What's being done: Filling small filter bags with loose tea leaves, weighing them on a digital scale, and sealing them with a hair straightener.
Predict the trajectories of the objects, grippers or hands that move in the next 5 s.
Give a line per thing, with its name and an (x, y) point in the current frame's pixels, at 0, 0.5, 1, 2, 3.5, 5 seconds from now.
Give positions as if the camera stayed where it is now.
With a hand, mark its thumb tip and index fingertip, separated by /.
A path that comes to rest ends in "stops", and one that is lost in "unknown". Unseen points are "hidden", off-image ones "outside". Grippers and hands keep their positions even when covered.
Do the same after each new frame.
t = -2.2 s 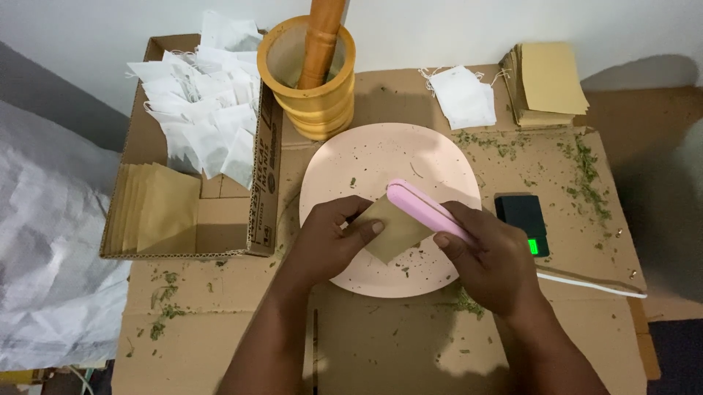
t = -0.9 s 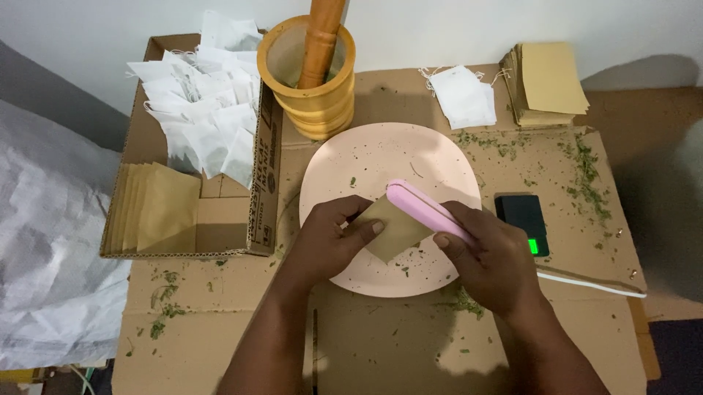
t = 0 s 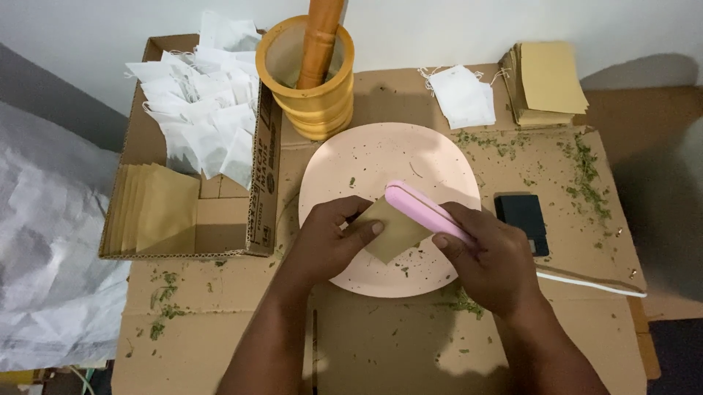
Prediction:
pink hair straightener: (444, 224) (525, 179) (561, 174) (548, 177) stops
brown paper pouch: (393, 227) (393, 215) (384, 204) (372, 195) (269, 172) (175, 200)
left hand: (379, 223)/(382, 215) (373, 216)/(374, 216) (363, 205)/(366, 199) (358, 199)/(357, 191) (208, 195)/(207, 195) (148, 237)/(150, 223)
right hand: (439, 230)/(441, 204) (517, 196)/(526, 162) (560, 182)/(564, 164) (388, 223)/(385, 197) (429, 210)/(449, 174) (415, 219)/(428, 186)

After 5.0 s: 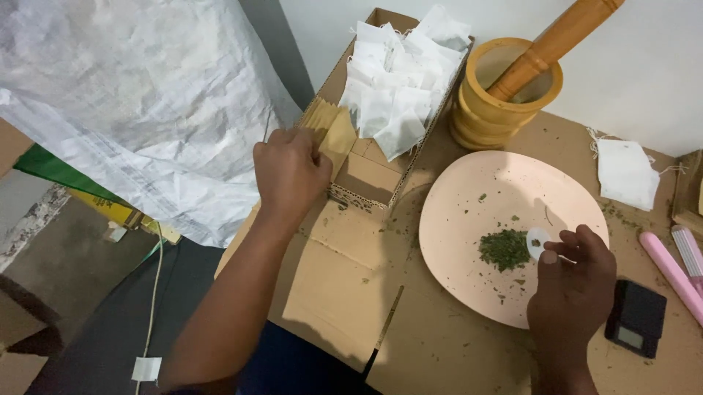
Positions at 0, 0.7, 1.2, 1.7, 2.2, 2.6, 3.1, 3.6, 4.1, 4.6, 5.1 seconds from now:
white filled tea filter bag: (400, 135) (400, 135) (410, 132) (409, 135) (413, 96) (521, 196) (537, 229) (537, 225) (533, 228) (543, 244) (548, 240)
left hand: (312, 159)/(319, 149) (347, 126)/(342, 132) (381, 128)/(393, 122) (379, 129)/(392, 127) (390, 90)/(393, 88) (505, 188)/(491, 190) (527, 221)/(526, 212) (530, 217)/(531, 208) (538, 232)/(525, 204) (533, 243)/(530, 224) (540, 228)/(538, 222)
right hand: (553, 254)/(581, 232) (556, 255)/(584, 233) (561, 254)/(588, 233) (564, 254)/(595, 233) (572, 254)/(595, 234) (560, 256)/(588, 237) (566, 251)/(595, 228) (563, 251)/(591, 229) (558, 253)/(583, 231) (569, 252)/(588, 232) (573, 251)/(573, 238)

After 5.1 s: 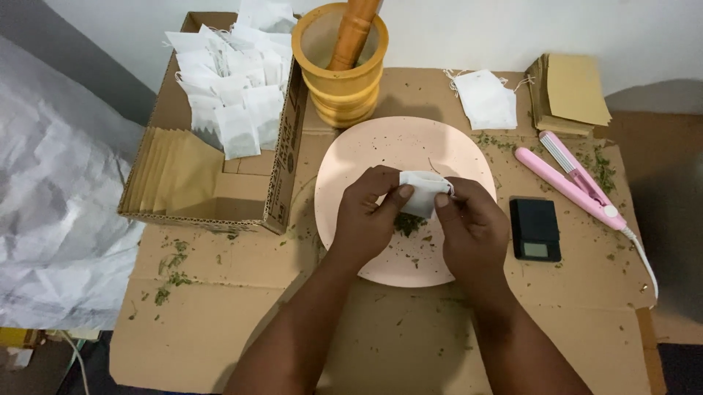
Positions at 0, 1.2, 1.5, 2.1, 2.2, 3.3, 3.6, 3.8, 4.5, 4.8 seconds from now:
white filled tea filter bag: (423, 193) (424, 190) (405, 178) (396, 177) stops
left hand: (411, 185)/(410, 178) (429, 204)/(421, 187) (408, 186)/(405, 173) (395, 181)/(373, 202) (386, 183)/(388, 173) stops
right hand: (446, 195)/(442, 182) (446, 193)/(446, 187) (475, 189)/(475, 175) (592, 256)/(582, 237) (580, 259)/(569, 242) (595, 260)/(583, 243) (592, 256)/(580, 240) stops

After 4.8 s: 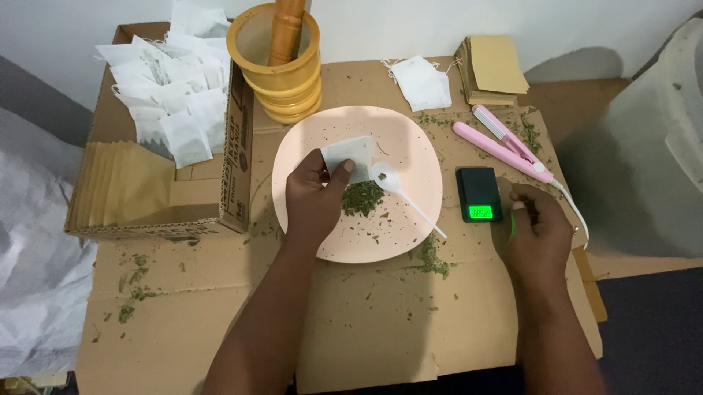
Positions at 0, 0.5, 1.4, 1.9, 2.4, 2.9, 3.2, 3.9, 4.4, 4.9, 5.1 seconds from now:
white filled tea filter bag: (348, 160) (348, 160) (358, 166) (478, 156) (488, 170) stops
left hand: (341, 169)/(342, 161) (341, 169)/(342, 161) (357, 172)/(355, 161) (349, 163)/(348, 154) stops
right hand: (523, 205)/(515, 189) (524, 206)/(515, 191) (380, 181)/(389, 146) (497, 172)/(515, 144) (503, 185)/(521, 157) (526, 179)/(529, 162) (535, 181)/(537, 164) stops

